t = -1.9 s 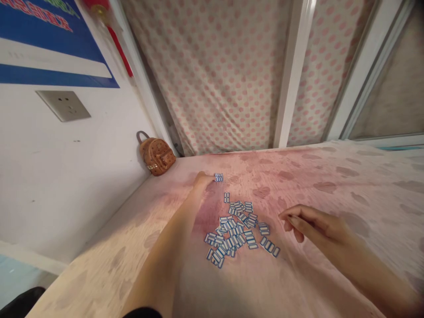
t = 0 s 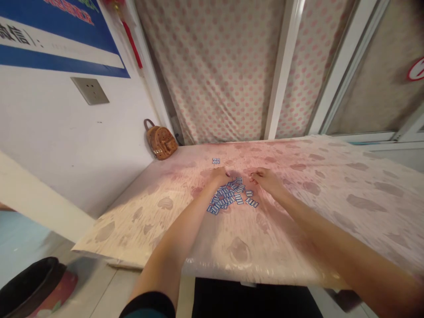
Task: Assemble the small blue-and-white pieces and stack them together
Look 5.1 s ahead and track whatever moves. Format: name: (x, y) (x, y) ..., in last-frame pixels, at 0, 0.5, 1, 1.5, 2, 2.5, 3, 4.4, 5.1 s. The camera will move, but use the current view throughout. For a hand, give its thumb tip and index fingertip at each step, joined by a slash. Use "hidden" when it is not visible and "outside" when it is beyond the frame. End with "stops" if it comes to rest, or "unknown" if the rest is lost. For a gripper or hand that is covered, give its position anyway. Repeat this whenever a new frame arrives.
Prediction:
small blue-and-white piece: hidden hidden hidden hidden (238, 172) (244, 175) (244, 176) (231, 170) (227, 167)
left hand: (235, 180)/(231, 179) (236, 176)/(235, 175) (227, 181)/(229, 177) (239, 181)/(238, 178) (235, 172)/(235, 173) (240, 174)/(242, 175) (241, 175)/(243, 176) (228, 168)/(229, 169) (223, 166)/(226, 166)

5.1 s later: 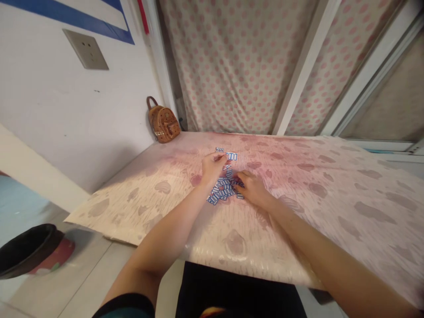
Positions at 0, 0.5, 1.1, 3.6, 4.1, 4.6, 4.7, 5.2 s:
small blue-and-white piece: (232, 156) (233, 159) (243, 166) (233, 158) stops
left hand: (228, 155)/(230, 156) (230, 157)/(231, 158) (239, 165)/(242, 166) (231, 157)/(231, 158) stops
right hand: (236, 185)/(232, 181) (244, 178)/(241, 180) (254, 168)/(257, 172) unknown

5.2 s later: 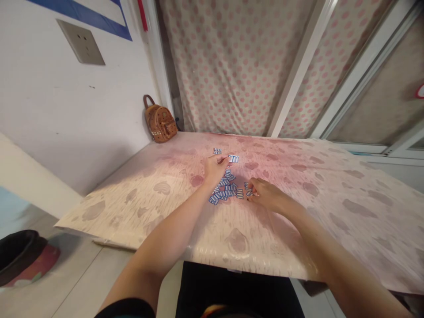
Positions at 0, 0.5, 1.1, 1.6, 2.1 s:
small blue-and-white piece: (233, 159) (235, 160) (235, 159) (234, 160) (246, 165)
small blue-and-white piece: (250, 193) (250, 194) (249, 194) (243, 162) (249, 166)
left hand: (229, 158)/(232, 158) (231, 159)/(233, 160) (231, 159)/(233, 159) (232, 158)/(234, 160) (242, 163)/(242, 165)
right hand: (253, 197)/(249, 191) (252, 197)/(248, 193) (252, 196)/(246, 193) (249, 162)/(250, 165) (251, 166)/(255, 169)

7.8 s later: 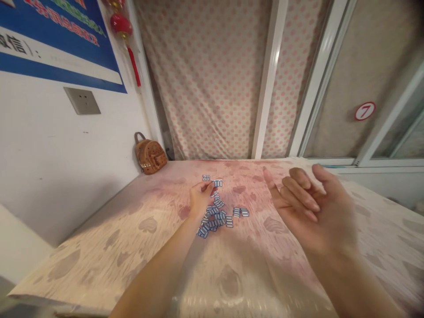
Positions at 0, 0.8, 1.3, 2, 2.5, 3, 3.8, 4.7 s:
small blue-and-white piece: (217, 183) (218, 183) (215, 182) (209, 180) (211, 181) (212, 181) (213, 183) (216, 185)
left hand: (216, 182)/(216, 183) (215, 183)/(215, 184) (211, 182)/(213, 183) (207, 179)/(208, 180) (208, 180)/(210, 181) (209, 182)/(211, 182) (211, 183)/(212, 182) (213, 185)/(216, 186)
right hand: (310, 166)/(317, 189) (249, 273)/(235, 290) unknown

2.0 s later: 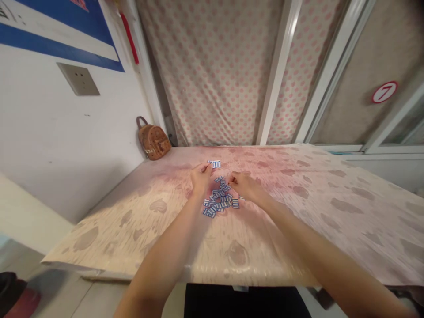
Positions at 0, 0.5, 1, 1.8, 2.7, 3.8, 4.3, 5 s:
small blue-and-white piece: (215, 164) (217, 166) (218, 166) (219, 168) (222, 170) (234, 177) stops
left hand: (213, 163)/(214, 165) (214, 165)/(216, 165) (215, 167)/(217, 167) (216, 167)/(217, 167) (219, 170)/(221, 171) (232, 176)/(233, 177) stops
right hand: (232, 184)/(228, 186) (226, 188)/(228, 185) (226, 189)/(228, 184) (224, 190)/(227, 186) (233, 181)/(233, 182) (239, 177)/(239, 179) (242, 176)/(244, 177) (242, 178)/(242, 180)

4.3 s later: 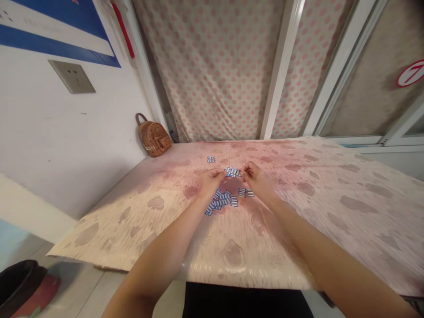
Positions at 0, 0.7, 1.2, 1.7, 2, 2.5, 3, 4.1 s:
right hand: (242, 172)/(244, 173) (242, 175)/(242, 176) (241, 175)/(241, 177) (243, 176)/(245, 180) (242, 177)/(243, 179) (242, 177)/(242, 179) (237, 180)/(232, 171) (240, 174)/(240, 177)

